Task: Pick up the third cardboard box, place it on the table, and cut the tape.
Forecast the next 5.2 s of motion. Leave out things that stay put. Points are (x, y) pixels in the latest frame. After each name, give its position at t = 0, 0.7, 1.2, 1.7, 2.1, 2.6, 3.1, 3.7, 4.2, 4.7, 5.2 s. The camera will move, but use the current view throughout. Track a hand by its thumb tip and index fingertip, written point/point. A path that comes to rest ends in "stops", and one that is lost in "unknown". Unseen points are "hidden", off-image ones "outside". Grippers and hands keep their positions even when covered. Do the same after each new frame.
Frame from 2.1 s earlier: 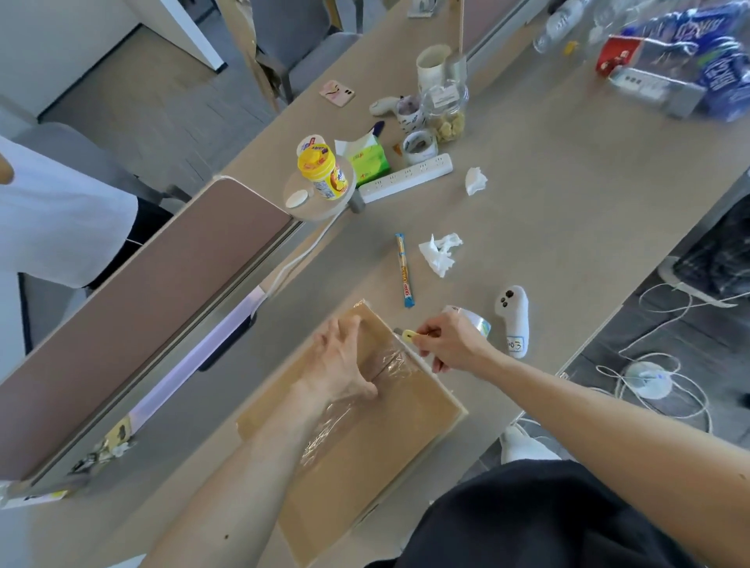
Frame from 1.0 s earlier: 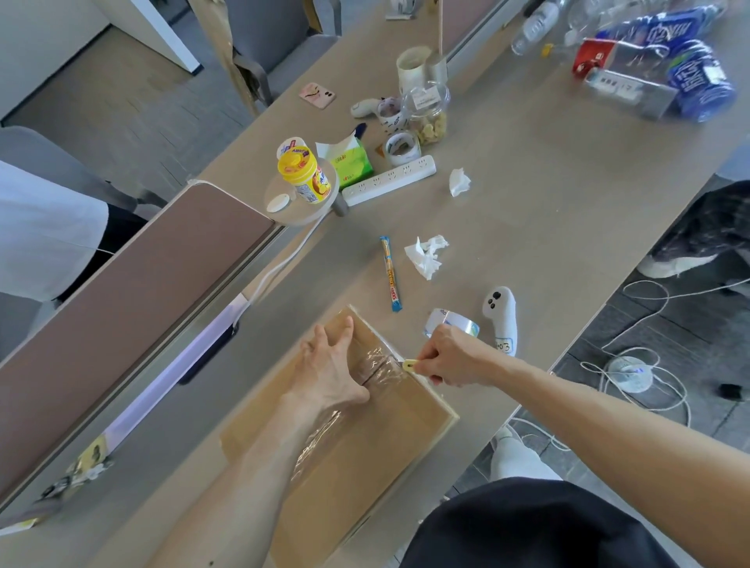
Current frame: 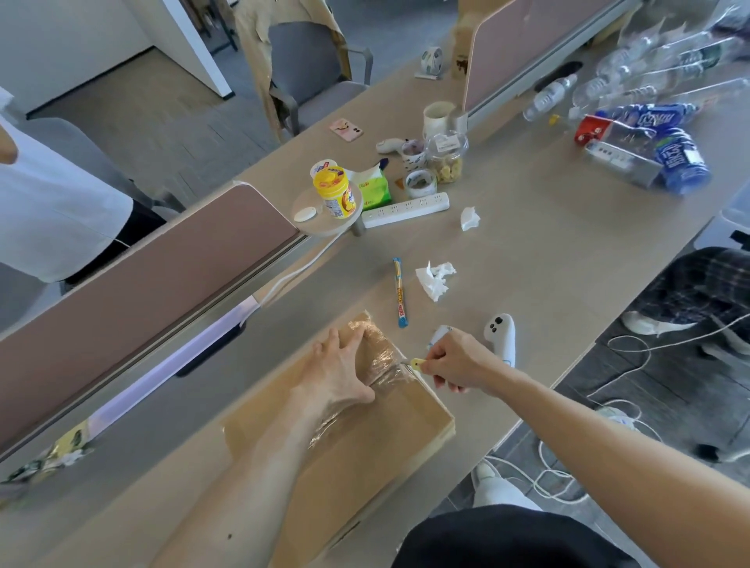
yellow utility knife: (422, 367) (298, 423) (227, 503) (230, 493) (221, 501) (221, 513) (226, 529) (236, 540) outside outside outside
left hand: (365, 397)/(358, 326) (286, 418)/(305, 413) (214, 488)/(220, 498) (220, 482)/(242, 498) (225, 488)/(219, 531) (221, 504)/(215, 545) (227, 522)/(213, 565) (236, 533)/outside (242, 567)/outside outside (213, 487)/(207, 495)
right hand: (426, 366)/(438, 382) (286, 411)/(298, 439) (279, 449)/(282, 420) (287, 436)/(273, 403) (285, 434)/(271, 402) (286, 435)/(274, 401) (286, 435)/(272, 402) (286, 435)/(276, 401) stops

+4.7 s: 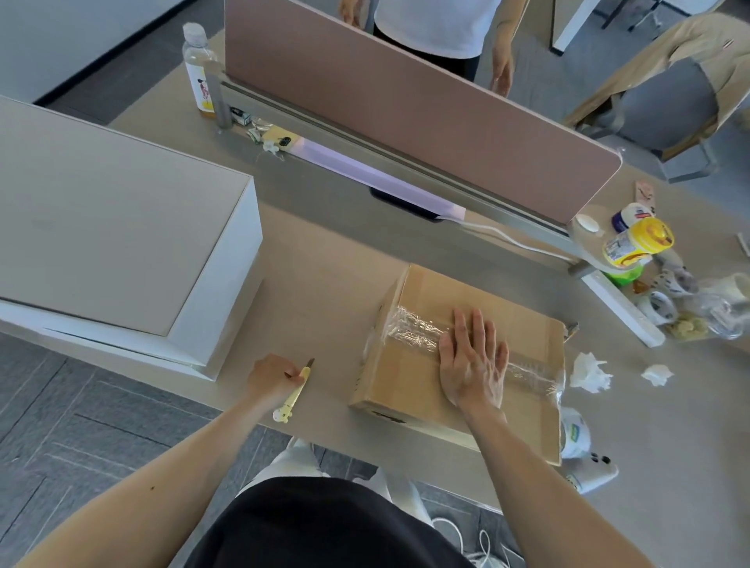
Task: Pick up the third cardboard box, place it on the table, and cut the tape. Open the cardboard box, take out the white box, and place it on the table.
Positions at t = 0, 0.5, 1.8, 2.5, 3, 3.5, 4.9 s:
brown cardboard box: (464, 357) (464, 357) (493, 338) (504, 351) (516, 342) (518, 326) (587, 360)
left hand: (300, 376)/(294, 391) (377, 298)/(360, 294) (477, 311)/(464, 259) (479, 337)/(480, 265) (494, 290)/(483, 281) (488, 251)/(481, 217) (412, 293)/(424, 270)
right hand: (448, 335)/(461, 309) (446, 337)/(460, 311) (483, 334)/(495, 327) (529, 403)/(530, 388) (498, 381)/(538, 351) (504, 376)/(540, 348) (625, 376)/(606, 346)

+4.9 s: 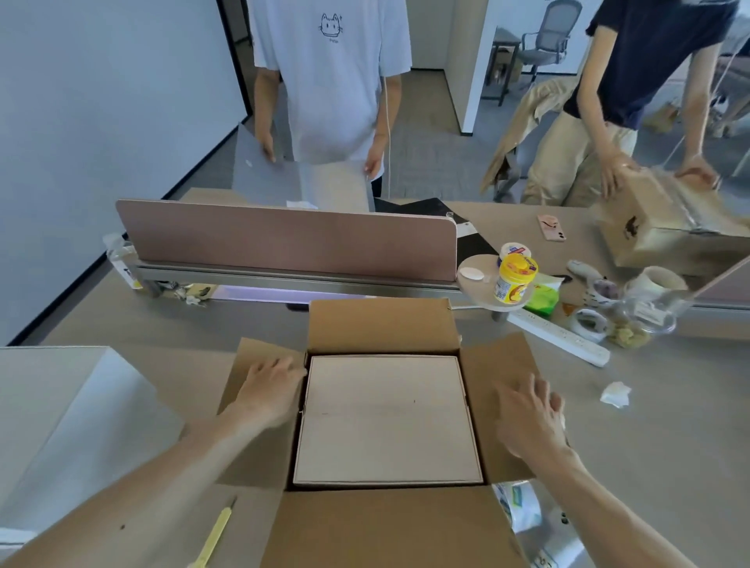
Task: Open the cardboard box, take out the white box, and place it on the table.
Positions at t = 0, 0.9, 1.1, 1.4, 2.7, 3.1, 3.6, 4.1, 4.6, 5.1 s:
brown cardboard box: (387, 424) (400, 414) stops
white box: (387, 419) (386, 418) (388, 418) (387, 419) (393, 386) (402, 368) (397, 316) (244, 274) (37, 349) (23, 371)
left hand: (293, 397)/(306, 370) (354, 422)/(331, 384) (359, 424)/(331, 383) (356, 426)/(332, 380) (361, 367)/(342, 340) (363, 355)/(348, 327) (371, 319)/(337, 275) (168, 304)/(92, 234) outside outside
right hand: (514, 417)/(493, 390) (436, 430)/(449, 403) (429, 427)/(447, 398) (430, 424)/(446, 392) (448, 403)/(460, 361) (456, 371)/(473, 332) (446, 342)/(477, 299) (283, 273)/(310, 210) outside/(2, 285) outside

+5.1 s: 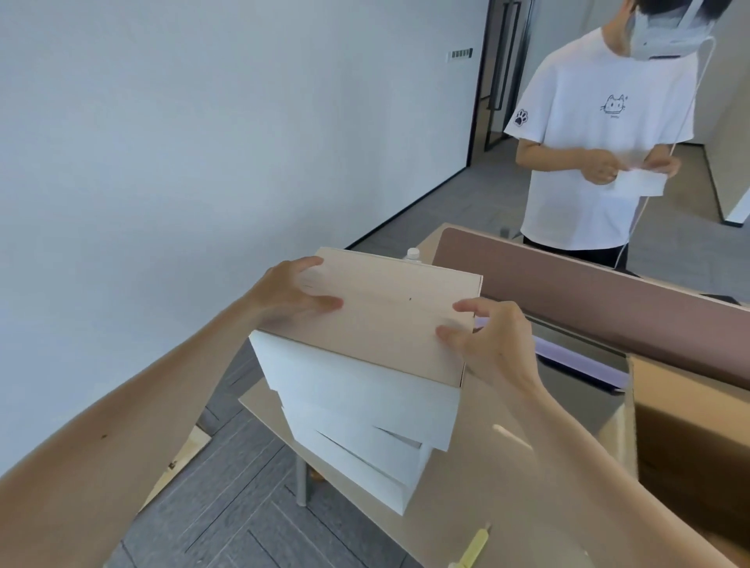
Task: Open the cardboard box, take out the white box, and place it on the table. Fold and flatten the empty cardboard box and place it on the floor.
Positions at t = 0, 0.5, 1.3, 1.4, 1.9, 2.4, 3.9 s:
brown cardboard box: (691, 463) (691, 463) (691, 463) (691, 463) outside (721, 521) outside
left hand: (344, 302)/(322, 260) (359, 284)/(339, 258) (670, 424)/(636, 379) (671, 430)/(631, 389) (676, 475)/(662, 456) (675, 513)/(621, 485) (712, 354)/(711, 393)
right hand: (437, 327)/(451, 307) (444, 317)/(449, 310) outside outside outside outside outside

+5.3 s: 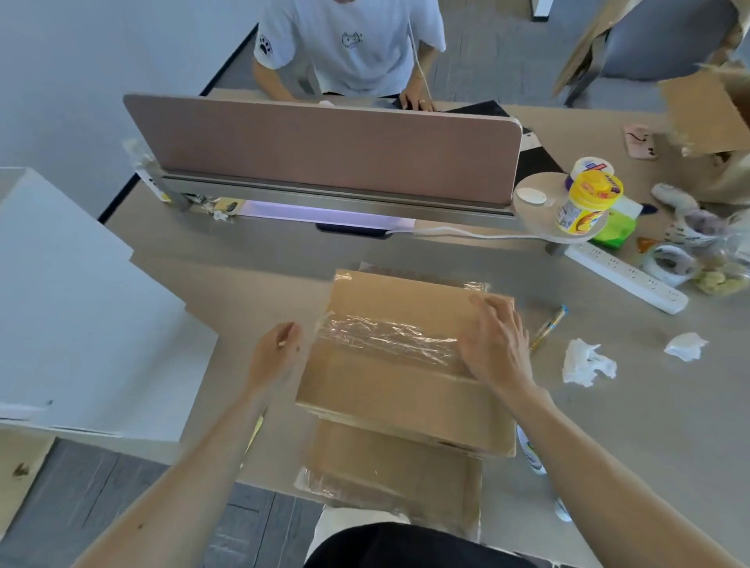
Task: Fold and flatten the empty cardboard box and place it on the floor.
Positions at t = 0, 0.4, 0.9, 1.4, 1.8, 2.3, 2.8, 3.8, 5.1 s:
yellow utility knife: (254, 433) (249, 437) (257, 432) (325, 349) (364, 329) (349, 339) (337, 334) (406, 349) (526, 371)
left hand: (301, 326)/(305, 332) (255, 432)/(239, 424) (256, 433)/(250, 441) (325, 358)/(326, 353) (322, 335)/(306, 338) (338, 360)/(334, 304) (340, 360)/(335, 302) (340, 364)/(336, 303) (414, 387)/(429, 300)
right hand: (466, 333)/(472, 298) (370, 371)/(375, 339) (376, 377)/(377, 346) (329, 347)/(325, 366) (350, 330)/(348, 343) (358, 339)/(371, 351) (348, 326)/(349, 333) (427, 337)/(420, 340) (568, 375)/(561, 382)

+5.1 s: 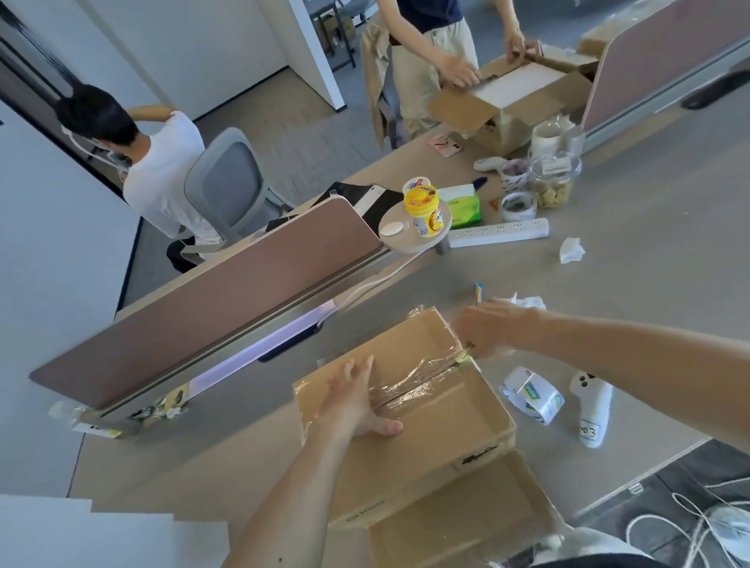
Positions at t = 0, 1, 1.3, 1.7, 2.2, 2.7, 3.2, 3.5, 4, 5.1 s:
yellow utility knife: (465, 354) (503, 326) (486, 345) (477, 351) (475, 350) (484, 359) (498, 387) (521, 367) (453, 360) (280, 439)
left hand: (400, 432)/(367, 355) (402, 424)/(378, 353) (408, 391)/(415, 326) (412, 396)/(418, 326) (408, 384)/(414, 322) (410, 384)/(414, 321) (412, 386)/(414, 321) (407, 387)/(409, 324) (414, 379)/(402, 363) (279, 439)/(281, 466)
right hand: (489, 335)/(485, 344) (516, 325)/(538, 332) (490, 344)/(498, 365) (482, 349)/(470, 347) (482, 350)/(475, 360) (491, 360)/(507, 380) (505, 387)/(527, 412) (525, 369)/(533, 390) (440, 348)/(460, 371) (346, 445)/(344, 403)

